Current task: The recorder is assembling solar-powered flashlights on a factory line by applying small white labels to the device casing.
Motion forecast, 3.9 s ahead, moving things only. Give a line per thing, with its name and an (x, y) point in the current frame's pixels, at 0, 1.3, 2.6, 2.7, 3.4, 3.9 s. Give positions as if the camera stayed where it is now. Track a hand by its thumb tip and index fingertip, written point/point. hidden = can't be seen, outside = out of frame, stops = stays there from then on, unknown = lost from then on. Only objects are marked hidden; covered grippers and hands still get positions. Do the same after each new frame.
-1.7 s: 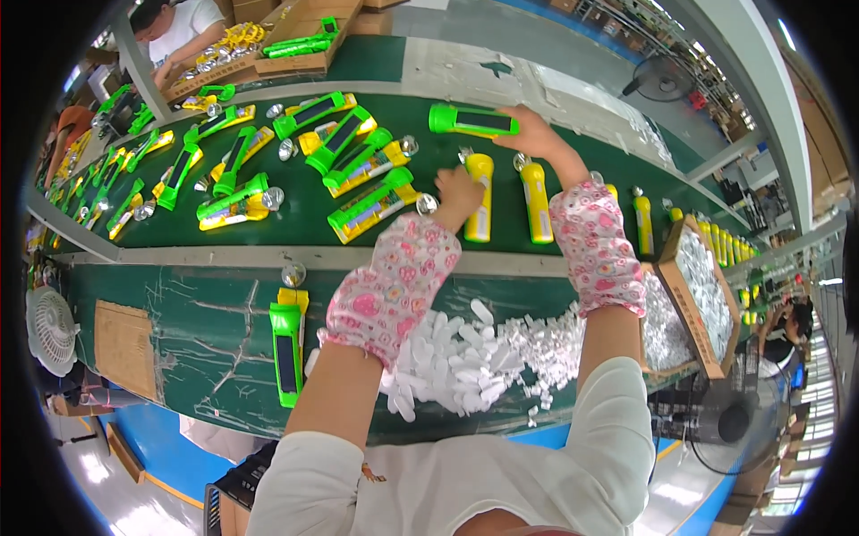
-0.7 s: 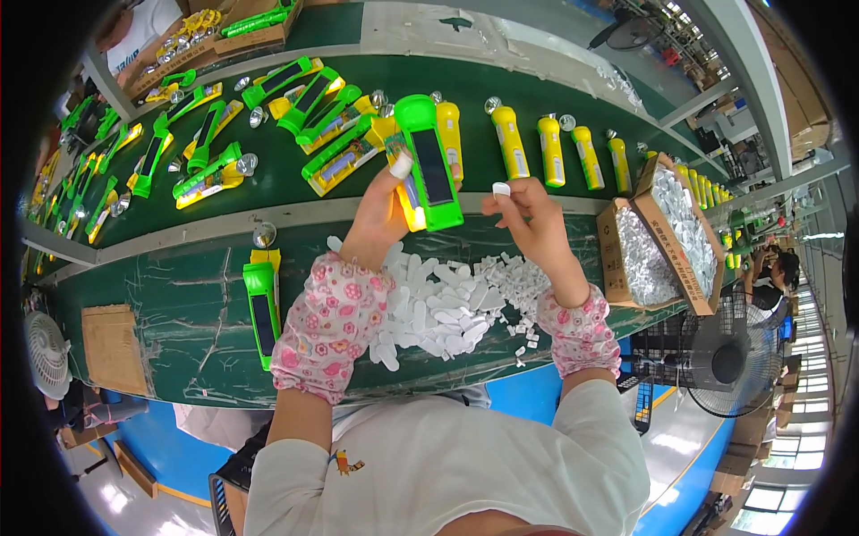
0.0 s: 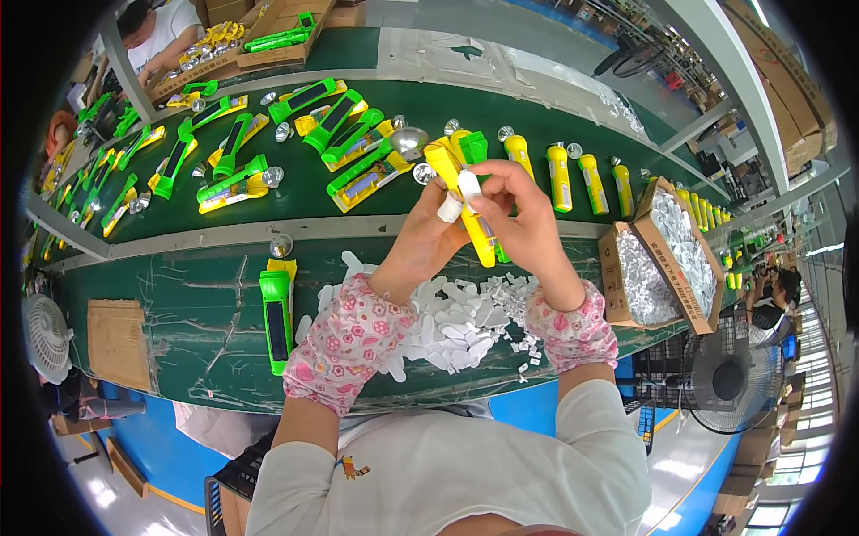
yellow and green flashlight: (467, 204) (423, 194) (475, 230) (476, 235) (473, 227) (465, 226)
left hand: (454, 193)/(468, 169) (423, 181)/(429, 178) (467, 208)/(476, 205) (469, 212)/(477, 208) (474, 230)/(464, 203) (466, 229)/(454, 200)
right hand: (477, 204)/(478, 173) (439, 234)/(443, 192) (494, 220)/(496, 214) (483, 218)/(490, 209) (490, 212)/(495, 201) (476, 217)/(487, 204)

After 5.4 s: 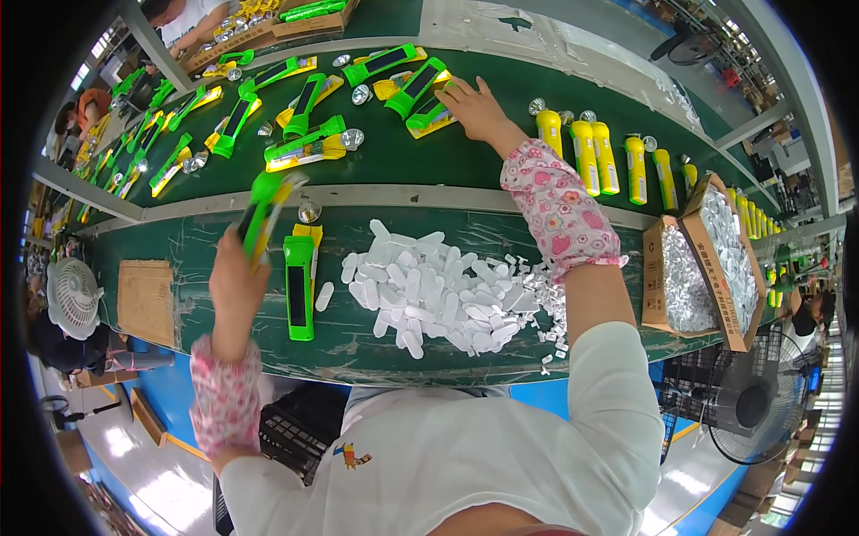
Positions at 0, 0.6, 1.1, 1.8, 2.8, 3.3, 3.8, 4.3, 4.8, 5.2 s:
yellow and green flashlight: (264, 214) (240, 290) stops
yellow and green flashlight: (435, 113) (414, 198) (433, 216) (504, 190) (481, 167) (448, 179) (437, 181) (455, 173) (428, 172) (481, 186)
white oval label: hidden hidden (482, 274) (522, 195) hidden hidden hidden hidden hidden hidden
left hand: (261, 262)/(242, 227) (386, 176)/(407, 181) (409, 192)/(442, 184) (469, 163)/(505, 158) (448, 154)/(474, 136) (439, 160)/(455, 152) (440, 162)/(454, 156) (447, 147)/(464, 149) (416, 143)/(432, 143) (478, 165)/(490, 158)
right hand: (465, 116)/(440, 93) (463, 190)/(420, 161) (488, 276)/(497, 269) (539, 195)/(540, 182) (501, 216)/(526, 153) (497, 189)/(490, 164) (480, 204)/(479, 168) (481, 209)/(477, 165) (523, 265)/(518, 253) (535, 238)/(537, 225)

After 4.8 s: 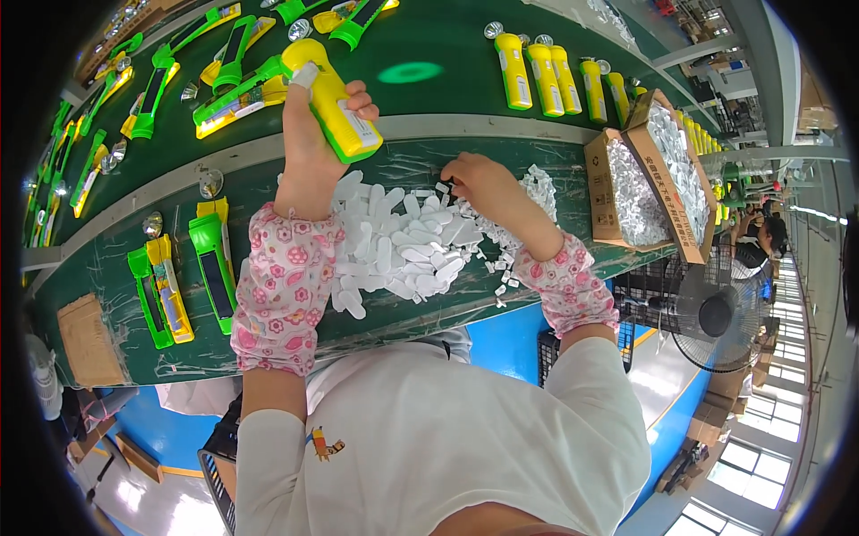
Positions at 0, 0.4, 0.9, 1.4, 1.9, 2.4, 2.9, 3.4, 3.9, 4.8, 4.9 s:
yellow and green flashlight: (331, 102) (404, 107) (423, 118) (381, 93) (395, 68) (402, 62) (419, 49) stops
yellow and green flashlight: (360, 17) (360, 17) (360, 17) (371, 11) outside (392, 65) (381, 93) (389, 98) (425, 112) (368, 102) (366, 102)
left hand: (316, 74)/(335, 72) (393, 87)/(406, 78) (431, 119)/(422, 86) (378, 73)/(388, 71) (398, 55)/(376, 55) (363, 43)/(399, 40) (350, 64)/(379, 57) (362, 70)/(394, 66) (388, 92)/(421, 70) (347, 92)/(365, 72) (343, 91)/(369, 70)
right hand: (454, 192)/(447, 179) (468, 161)/(469, 147) (436, 110)/(451, 79) (409, 26)/outside (441, 6)/outside (425, 113)/(446, 66) (446, 212)/(439, 200) (444, 231)/(436, 215) (438, 110)/(430, 77) (399, 132)/(397, 88) (396, 136)/(395, 87)

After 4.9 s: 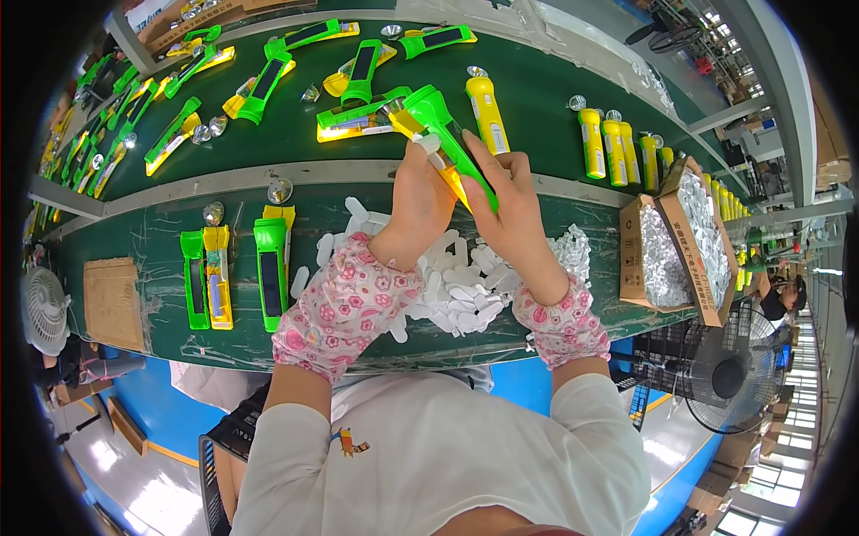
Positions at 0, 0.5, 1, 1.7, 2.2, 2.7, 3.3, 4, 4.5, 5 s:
yellow and green flashlight: (487, 115) (487, 115) (487, 115) (487, 115) (487, 115) (487, 115) (527, 111) (552, 123) stops
yellow and green flashlight: (447, 147) (458, 154) (439, 160) (494, 176) (481, 176) (489, 165) (591, 137) stops
yellow and green flashlight: (358, 118) (358, 118) (358, 118) (358, 118) (358, 118) (358, 118) (407, 116) (449, 159) (466, 149) (473, 139)
left hand: (428, 133)/(450, 119) (418, 111)/(446, 114) (431, 129)/(447, 147) (487, 161)/(484, 140) (482, 173)/(478, 142) (487, 136)/(498, 134) (367, 140)/(367, 106) (433, 164)/(432, 141) (442, 136)/(465, 146) (432, 113)/(466, 112)
right hand: (468, 182)/(474, 139) (476, 186)/(492, 137) (563, 222)/(578, 220) (506, 168)/(507, 155) (486, 161)/(513, 135) (476, 200)/(501, 143) (502, 132)/(508, 110) (460, 146)/(466, 119) (478, 262)/(473, 246) (504, 145)/(497, 131)

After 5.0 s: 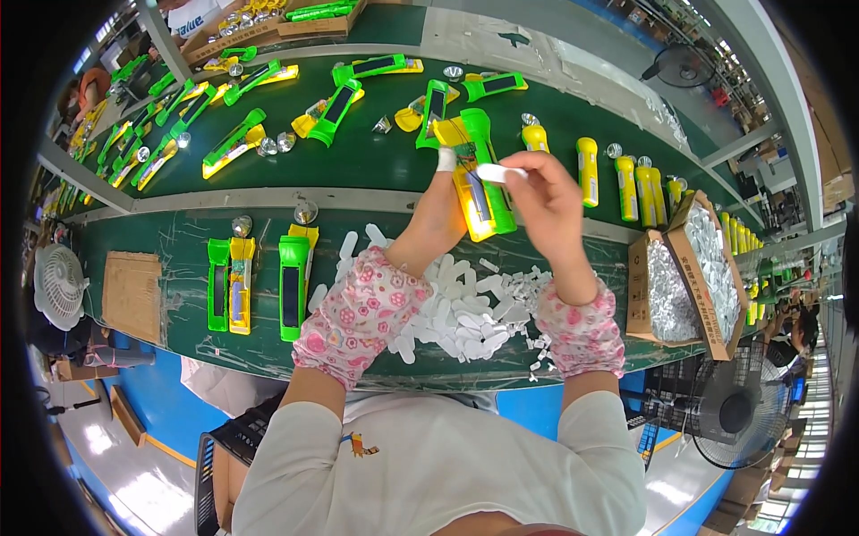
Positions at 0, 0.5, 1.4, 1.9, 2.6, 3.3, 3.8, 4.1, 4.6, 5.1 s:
yellow and green flashlight: (481, 177) (468, 173) (438, 171) (444, 165) (431, 165) (500, 207) (504, 211) (501, 206) (519, 155) (508, 162)
yellow and green flashlight: (494, 86) (494, 86) (494, 86) (494, 86) (494, 86) (494, 86) (494, 86) (494, 86) (519, 95) (516, 88)
white oval label: (501, 173) (478, 163) hidden hidden hidden hidden hidden hidden hidden hidden
left hand: (449, 151)/(481, 151) (463, 161)/(479, 139) (431, 154)/(443, 145) (441, 143)/(451, 138) (407, 132)/(426, 136) (492, 195)/(510, 183) (507, 216)/(503, 189) (503, 210)/(500, 182) (526, 143)/(522, 143) (513, 156)/(509, 146)
right hand: (511, 183)/(505, 169) (488, 172)/(488, 147) (488, 193)/(483, 169) (458, 226)/(462, 172) (574, 271)/(573, 267) (568, 237)/(570, 232) (518, 207)/(525, 198) (512, 196)/(541, 179) (538, 109)/(532, 71) (531, 108)/(526, 82)

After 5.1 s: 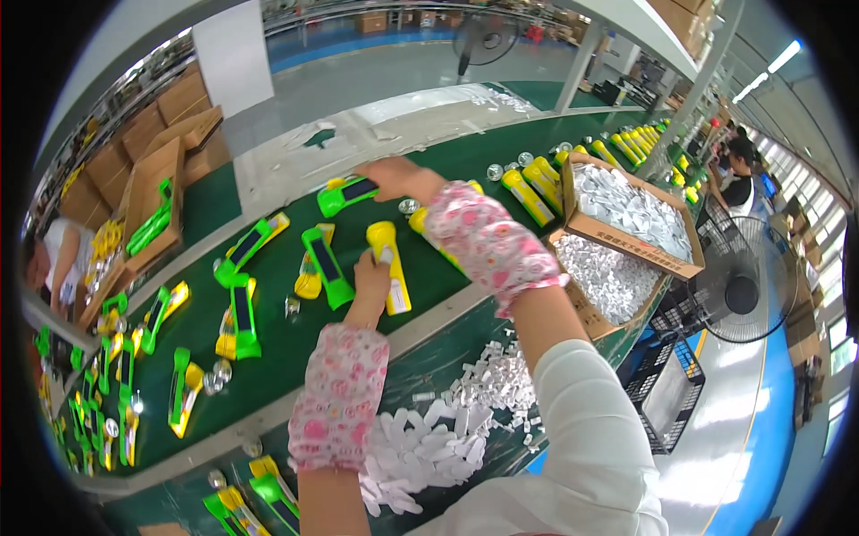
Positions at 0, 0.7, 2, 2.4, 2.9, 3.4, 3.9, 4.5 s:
yellow and green flashlight: (389, 268) (422, 258) stops
yellow and green flashlight: (350, 193) (330, 332) (375, 393) (375, 390) (326, 379) (309, 384) (340, 372) (328, 364)
left hand: (391, 256)/(382, 247) (303, 323)/(320, 299) (362, 377)/(360, 342) (369, 377)/(353, 345) (299, 359)/(308, 339) (293, 363)/(308, 343) (295, 347)/(319, 339) (301, 347)/(325, 328)
right hand: (378, 198)/(358, 175) (441, 382)/(423, 368) (379, 355)/(375, 341) (375, 363)/(373, 353) (373, 381)/(358, 340) (355, 388)/(329, 351) (410, 379)/(381, 354) (489, 336)/(486, 334)

